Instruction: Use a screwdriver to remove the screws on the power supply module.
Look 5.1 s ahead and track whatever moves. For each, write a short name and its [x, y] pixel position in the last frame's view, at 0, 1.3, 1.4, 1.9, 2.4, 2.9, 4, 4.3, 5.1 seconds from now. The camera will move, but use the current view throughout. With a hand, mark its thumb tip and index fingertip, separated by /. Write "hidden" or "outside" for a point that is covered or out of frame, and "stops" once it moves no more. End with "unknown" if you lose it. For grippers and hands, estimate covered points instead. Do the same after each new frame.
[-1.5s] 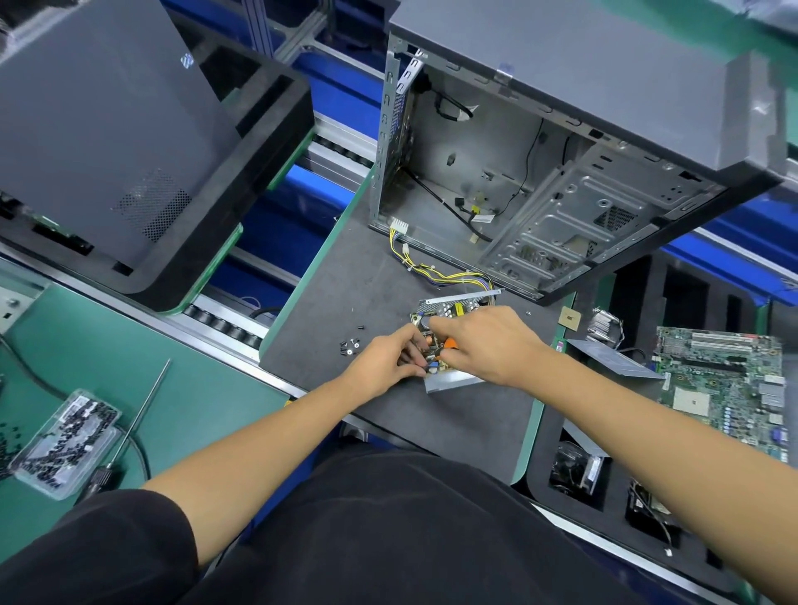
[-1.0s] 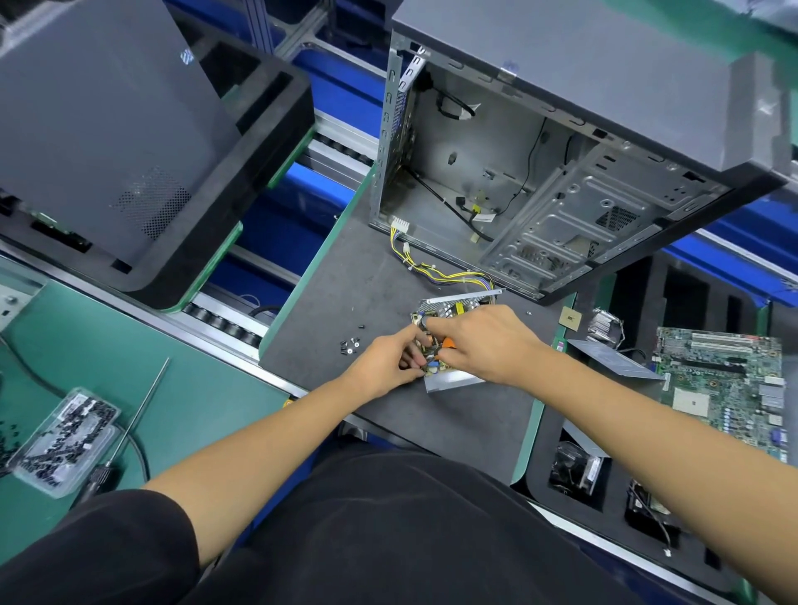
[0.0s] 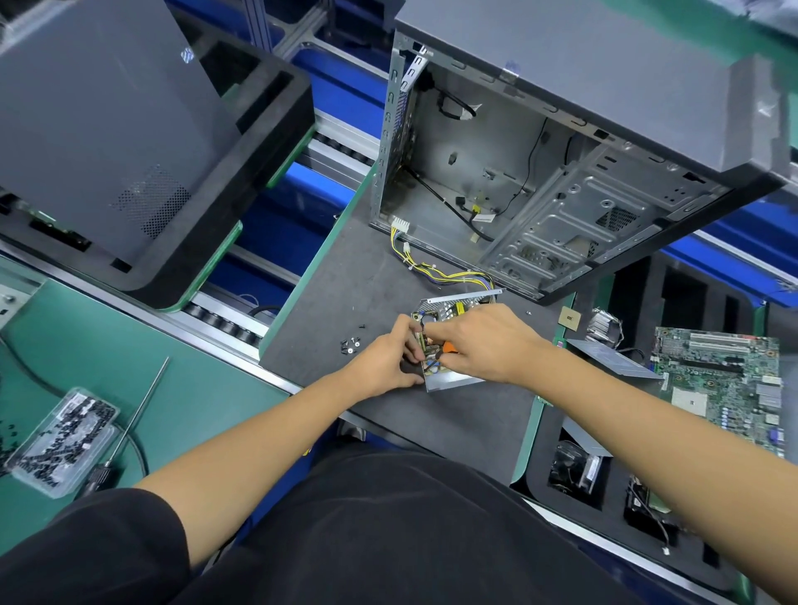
orange and black screwdriver: [446, 348] [439, 351] [438, 351] [433, 350] [430, 349] [435, 350] [432, 344] hidden hidden
left hand: [422, 381]/[418, 337] [418, 379]/[415, 347] [420, 380]/[417, 347] [427, 371]/[418, 349] [429, 372]/[423, 352] [421, 382]/[421, 349] [428, 369]/[431, 354] [427, 363]/[431, 354] [437, 374]/[432, 359]
right hand: [448, 349]/[446, 339] [439, 350]/[435, 345] [435, 351]/[434, 346] [435, 352]/[435, 339] [438, 352]/[437, 342] [438, 349]/[433, 337] [430, 345]/[419, 333] [427, 347]/[428, 332] [432, 356]/[429, 340]

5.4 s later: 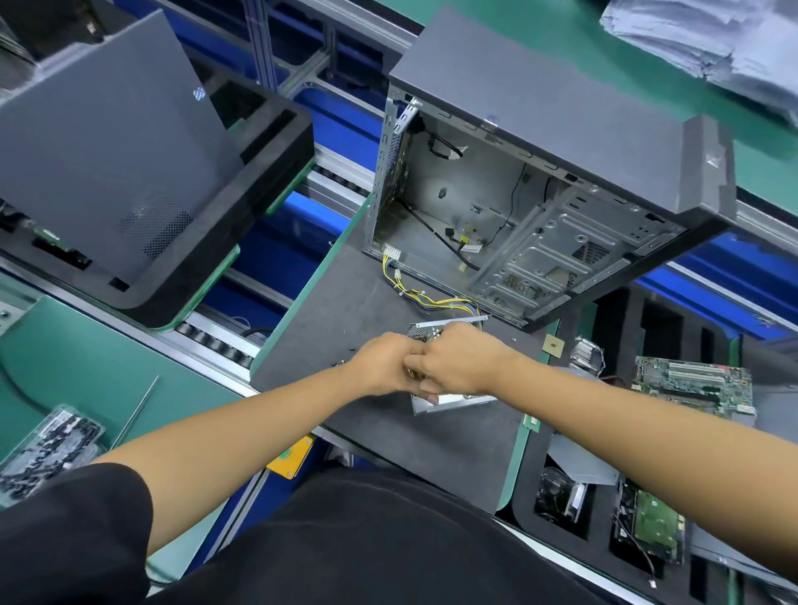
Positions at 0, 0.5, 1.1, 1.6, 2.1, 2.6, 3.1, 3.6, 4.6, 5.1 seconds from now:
orange and black screwdriver: hidden hidden hidden hidden [423, 366] [455, 349] [458, 360] [455, 364] [558, 333] [582, 337]
left hand: [434, 402]/[420, 377] [426, 397]/[418, 381] [433, 396]/[425, 370] [423, 400]/[419, 373] [393, 350]/[394, 339] [333, 364]/[335, 355] [332, 354]/[334, 353] [343, 383]/[340, 369] [475, 354]/[473, 345] [506, 353]/[510, 344]
right hand: [417, 374]/[422, 360] [420, 375]/[420, 358] [424, 369]/[424, 360] [424, 378]/[421, 366] [430, 367]/[418, 352] [455, 353]/[460, 343] [456, 364]/[464, 354] [457, 369]/[463, 359] [570, 338]/[569, 335] [592, 337]/[596, 334]

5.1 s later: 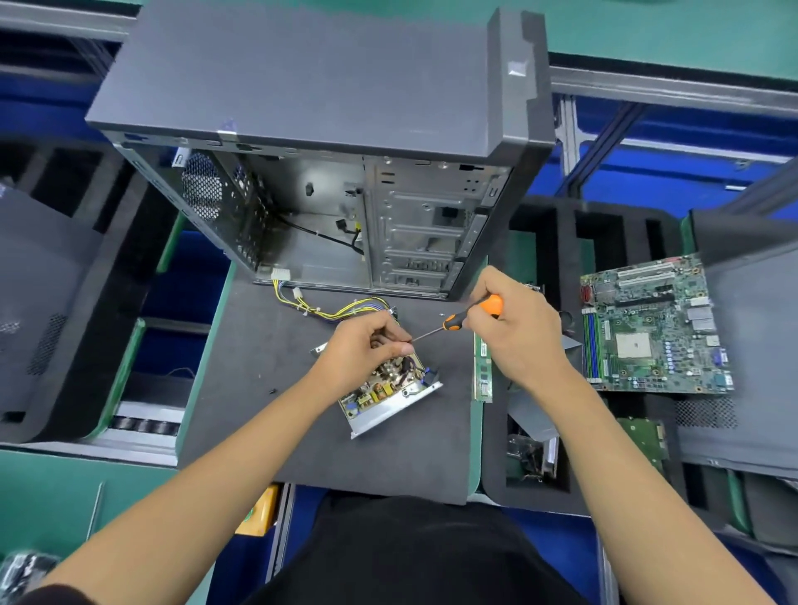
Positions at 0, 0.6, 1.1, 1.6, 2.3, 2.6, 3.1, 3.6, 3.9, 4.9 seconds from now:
orange and black screwdriver: [464, 318] [467, 312] [469, 311] [501, 306] [491, 317] [460, 330] [450, 336] [447, 335] [443, 335] hidden
left hand: [412, 350]/[407, 342] [419, 350]/[409, 342] [416, 348]/[418, 338] [430, 360]/[423, 353] [415, 376]/[416, 378] [422, 371]/[412, 358] [423, 351]/[425, 352] [423, 352]/[427, 352] [430, 364]/[425, 357] [424, 370]/[407, 360]
right hand: [473, 315]/[478, 309] [478, 308]/[482, 301] [478, 310]/[481, 302] [509, 303]/[512, 295] [499, 310]/[503, 302] [462, 330]/[470, 322] [451, 335]/[460, 327] [448, 337]/[456, 329] [437, 341]/[445, 331] [419, 364]/[399, 337]

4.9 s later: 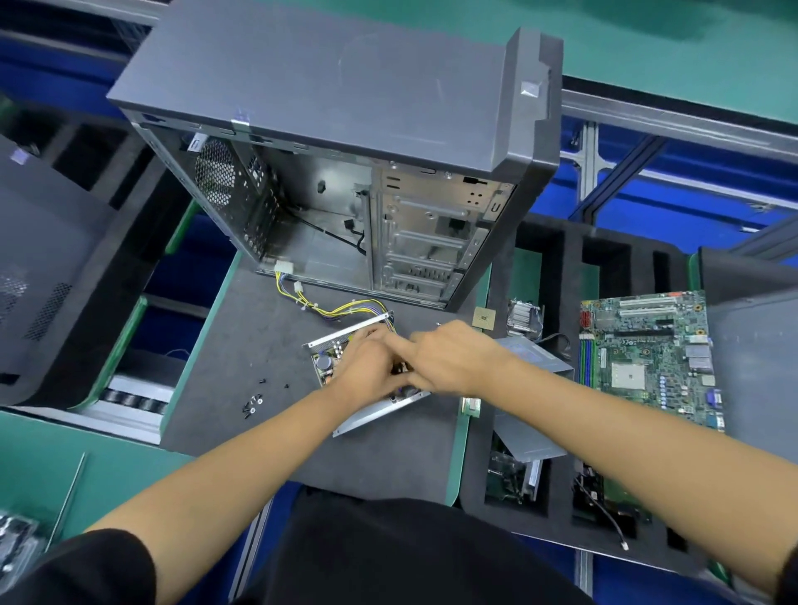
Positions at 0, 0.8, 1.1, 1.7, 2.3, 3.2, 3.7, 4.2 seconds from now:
orange and black screwdriver: hidden [417, 355] [419, 367] [418, 361] [417, 356] [405, 354] [377, 333] [328, 354]
left hand: [414, 376]/[397, 365] [427, 388]/[433, 357] [406, 382]/[417, 375] [427, 383]/[415, 373] [436, 388]/[427, 363] [405, 375]/[408, 355] [245, 395]/[243, 386] [259, 397]/[257, 392]
right hand: [408, 370]/[391, 341] [413, 355]/[414, 337] [422, 366]/[413, 357] [411, 371]/[404, 348] [413, 354]/[417, 340] [399, 358]/[401, 338] [392, 324]/[395, 320] [345, 349]/[348, 349]

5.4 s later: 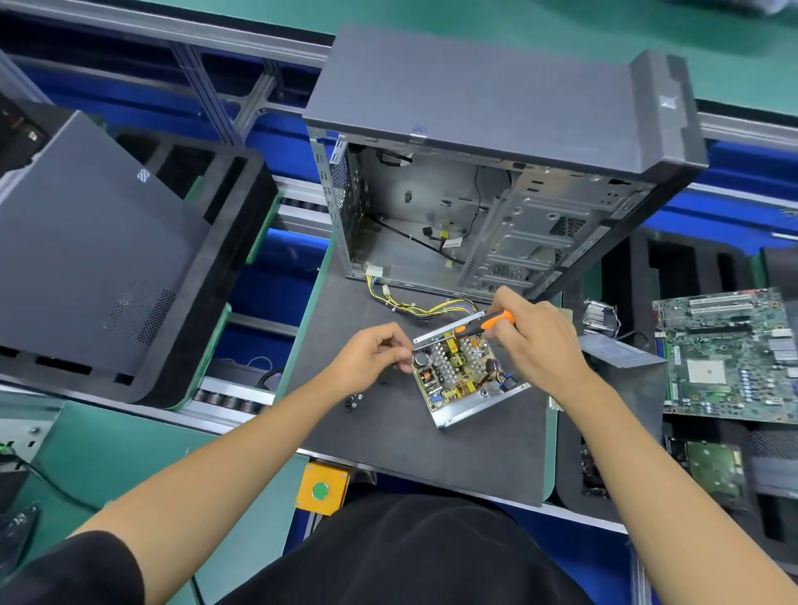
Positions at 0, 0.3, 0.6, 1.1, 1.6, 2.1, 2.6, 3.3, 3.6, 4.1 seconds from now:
orange and black screwdriver: [479, 327] [496, 322] [506, 322] [519, 322] [531, 332] [541, 325] [588, 315] [606, 310] [608, 306] [596, 300]
open power supply module with yellow wires: [463, 371] [463, 371] [463, 371] [463, 371] [463, 371] [463, 371] [455, 373] [466, 373] [462, 374] [485, 368]
left hand: [404, 351]/[409, 352] [415, 345]/[419, 349] [427, 345]/[432, 351] [442, 346]/[445, 352] [457, 355]/[457, 359] [443, 305]/[453, 326] [469, 282]/[436, 299] [488, 292]/[453, 306] [425, 286]/[390, 311] [493, 277]/[471, 278]
right hand: [500, 324]/[500, 323] [513, 321]/[519, 322] [521, 320]/[525, 318] [544, 319]/[538, 314] [545, 332]/[529, 321] [552, 328]/[544, 322] [601, 317]/[597, 311] [620, 310]/[619, 308] [619, 305]/[620, 305] [607, 300]/[609, 300]

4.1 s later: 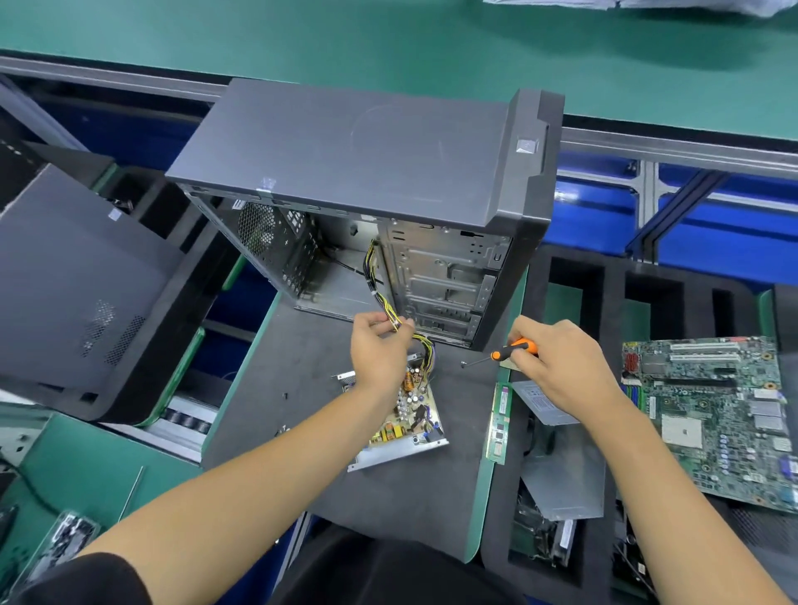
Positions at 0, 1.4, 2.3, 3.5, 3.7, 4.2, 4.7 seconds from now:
orange and black screwdriver: [510, 351] [452, 353] [440, 356] [410, 348] [410, 342] [407, 348] [406, 350]
left hand: [410, 319]/[389, 319] [346, 394]/[390, 345] [357, 396]/[402, 383] [418, 359]/[413, 350] [422, 361]/[411, 355] stops
right hand: [522, 351]/[522, 352] [454, 351]/[459, 349] [447, 354]/[453, 353] [412, 352]/[398, 329] stops

